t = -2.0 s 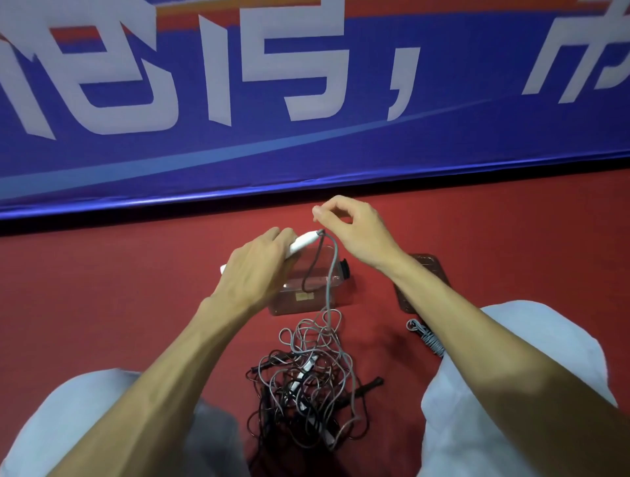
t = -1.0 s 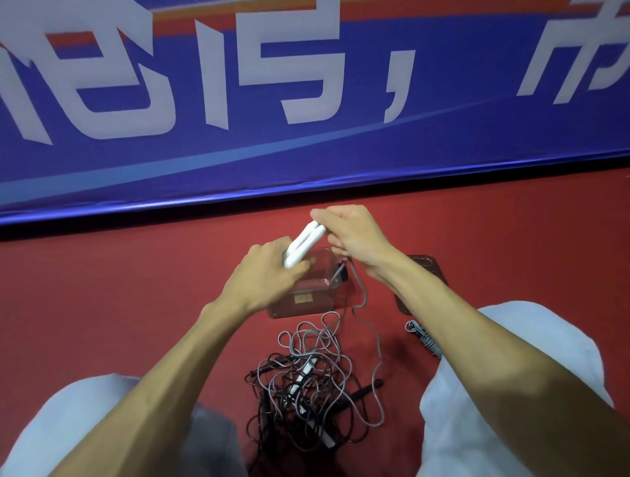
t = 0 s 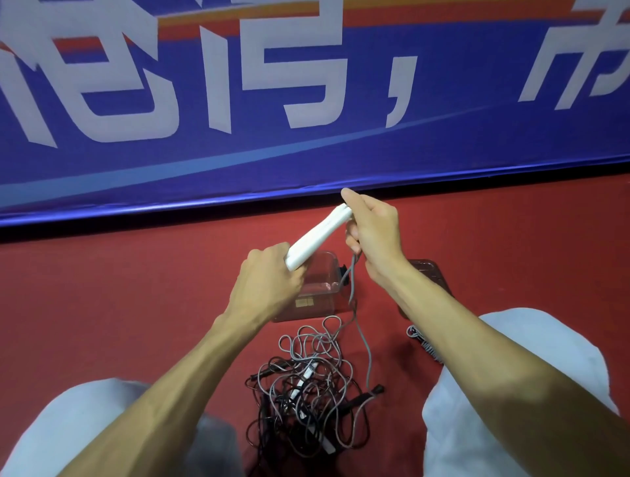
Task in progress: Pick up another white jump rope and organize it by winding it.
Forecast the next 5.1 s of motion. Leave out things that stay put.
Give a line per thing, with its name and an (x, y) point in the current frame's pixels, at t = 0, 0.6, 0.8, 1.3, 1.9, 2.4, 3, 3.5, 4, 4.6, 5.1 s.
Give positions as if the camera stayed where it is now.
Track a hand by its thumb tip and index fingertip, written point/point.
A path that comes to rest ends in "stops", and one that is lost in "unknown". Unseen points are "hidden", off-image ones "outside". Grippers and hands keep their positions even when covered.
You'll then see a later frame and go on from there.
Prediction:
white-handled jump rope with gray cord: (313, 241) (218, 210) (202, 209) (271, 230) (324, 280) (283, 233) (288, 251) (311, 287) (324, 265) (271, 220) (304, 271)
left hand: (305, 251)/(287, 272) (239, 205)/(249, 224) (219, 201)/(231, 221) (281, 235)/(256, 254) (316, 269)/(299, 295) (259, 233)/(280, 231) (280, 241)/(262, 269) (299, 240)/(278, 281) (318, 260)/(322, 241) (249, 221)/(269, 228) (310, 242)/(285, 288)
right hand: (342, 192)/(341, 223) (287, 282)/(300, 293) (294, 281)/(307, 293) (314, 237)/(303, 241) (316, 241)/(328, 240) (303, 252)/(296, 266) (311, 243)/(304, 240) (301, 261)/(311, 271) (318, 244)/(321, 264) (302, 286)/(292, 275) (315, 247)/(314, 240)

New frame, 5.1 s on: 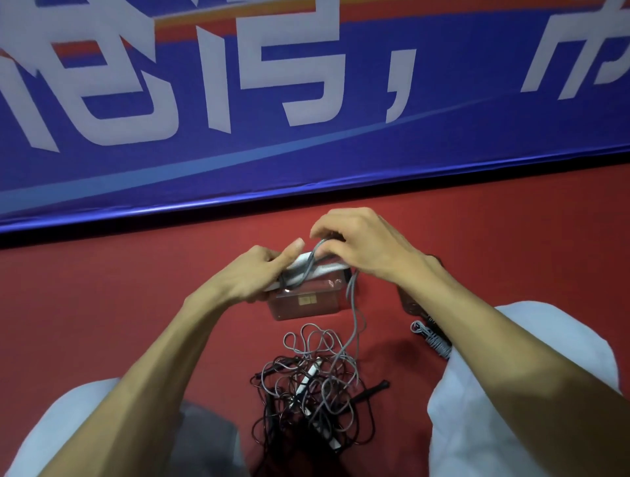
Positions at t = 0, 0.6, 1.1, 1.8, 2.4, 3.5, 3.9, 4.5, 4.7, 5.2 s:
white-handled jump rope with gray cord: (303, 269) (328, 280) (297, 216) (289, 254) (321, 277) (272, 215) (290, 264) (320, 263) (307, 227) (285, 220)
left hand: (309, 239)/(285, 285) (309, 298)/(318, 291) (289, 219)/(295, 220) (284, 272)/(271, 253) (328, 290)/(303, 287) (276, 222)/(266, 226) (287, 278)/(285, 263) (320, 278)/(313, 279) (308, 235)/(307, 212) (285, 217)/(281, 228)
right hand: (314, 244)/(313, 236) (315, 241)/(323, 254) (307, 232)/(302, 250) (315, 254)/(302, 252) (315, 251)/(327, 243) (327, 280)/(325, 282) (317, 256)/(309, 265) (325, 221)/(330, 218) (331, 219)/(326, 227) (312, 243)/(319, 267)

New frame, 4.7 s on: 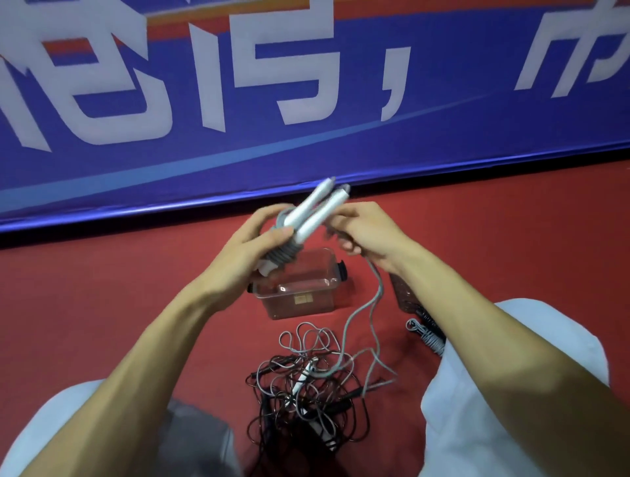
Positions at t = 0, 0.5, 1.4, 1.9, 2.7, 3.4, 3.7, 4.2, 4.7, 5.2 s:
white-handled jump rope with gray cord: (299, 226) (278, 219) (298, 277) (313, 254) (281, 231) (302, 276) (309, 281) (307, 260) (271, 231) (277, 261)
left hand: (299, 235)/(299, 211) (277, 216)/(273, 228) (306, 301)/(298, 279) (313, 265)/(317, 260) (292, 234)/(286, 229) (315, 294)/(295, 284) (326, 290)/(296, 290) (300, 255)/(310, 261) (268, 224)/(276, 226) (285, 265)/(274, 255)
right hand: (324, 218)/(319, 226) (305, 242)/(312, 266) (303, 252)/(312, 232) (323, 229)/(330, 228) (311, 274)/(315, 270) (313, 242)/(306, 239) (309, 249)/(316, 242) (315, 237)/(311, 245) (302, 263)/(308, 279) (310, 277)/(309, 276)

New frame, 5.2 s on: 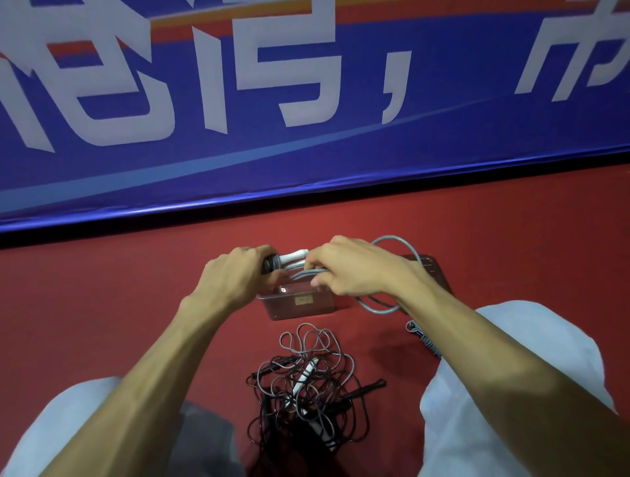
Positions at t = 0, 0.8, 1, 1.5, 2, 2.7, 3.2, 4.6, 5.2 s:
white-handled jump rope with gray cord: (279, 263) (303, 280) (301, 270) (275, 245) (257, 240) (305, 282) (286, 254) (307, 292) (262, 247)
left hand: (286, 266)/(275, 257) (325, 297)/(319, 283) (315, 279)/(314, 273) (277, 229)/(289, 215) (268, 245)/(256, 236) (325, 293)/(298, 281) (288, 235)/(299, 211) (331, 309)/(320, 303) (267, 210)/(280, 236)
right hand: (311, 279)/(310, 278) (302, 249)/(338, 255) (305, 240)/(343, 259) (304, 253)/(297, 269) (312, 273)/(310, 280) (314, 238)/(320, 237) (313, 230)/(327, 258) (308, 254)/(307, 254) (323, 229)/(312, 243)

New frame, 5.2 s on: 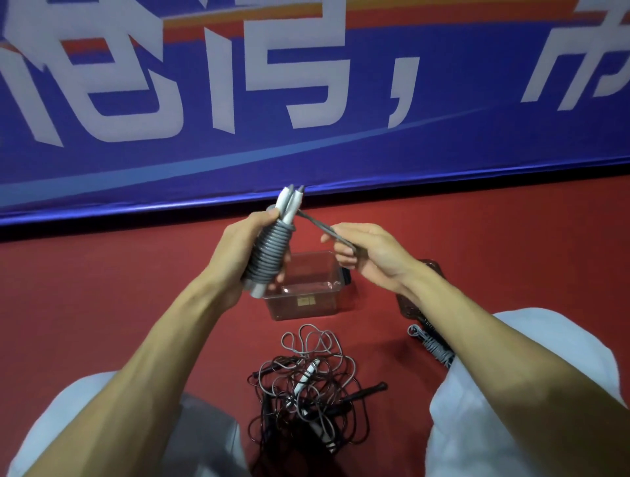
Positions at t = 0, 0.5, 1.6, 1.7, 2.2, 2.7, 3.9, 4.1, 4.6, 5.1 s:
white-handled jump rope with gray cord: (273, 246) (267, 247) (289, 256) (294, 265) (306, 263) (291, 262) (294, 258) (295, 259) (299, 266) (296, 252)
left hand: (279, 210)/(291, 235) (274, 211)/(283, 232) (304, 261)/(297, 241) (307, 273)/(304, 251) (333, 271)/(335, 263) (303, 222)/(314, 247) (301, 218)/(311, 236) (303, 218)/(314, 235) (311, 237)/(323, 229) (318, 250)/(322, 239)
right hand: (333, 230)/(321, 244) (339, 277)/(308, 260) (321, 265)/(327, 272) (319, 271)/(321, 273) (323, 237)/(329, 245) (319, 229)/(322, 250) (332, 213)/(344, 210) (330, 215)/(332, 217) (334, 231)/(325, 230) (332, 235)/(324, 234)

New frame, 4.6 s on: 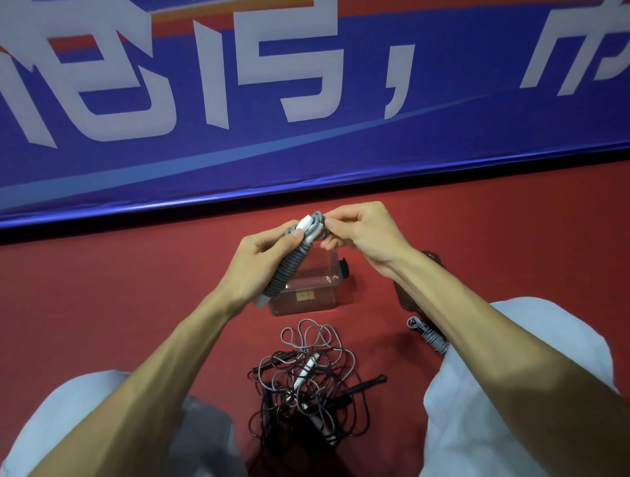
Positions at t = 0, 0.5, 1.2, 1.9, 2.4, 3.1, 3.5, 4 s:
white-handled jump rope with gray cord: (290, 261) (286, 247) (295, 253) (301, 264) (293, 258) (304, 260) (351, 251) (420, 271)
left hand: (300, 231)/(313, 222) (308, 244)/(312, 233) (309, 253)/(310, 232) (312, 262)/(316, 241) (305, 260)/(308, 237) (319, 237)/(327, 224) (344, 243)/(360, 228) (403, 274)/(399, 262)
right hand: (325, 225)/(316, 223) (323, 228)/(315, 227) (326, 236)/(318, 229) (334, 257)/(319, 254) (320, 243)/(325, 242) (348, 203)/(342, 208) (364, 235)/(358, 241) (414, 265)/(413, 262)

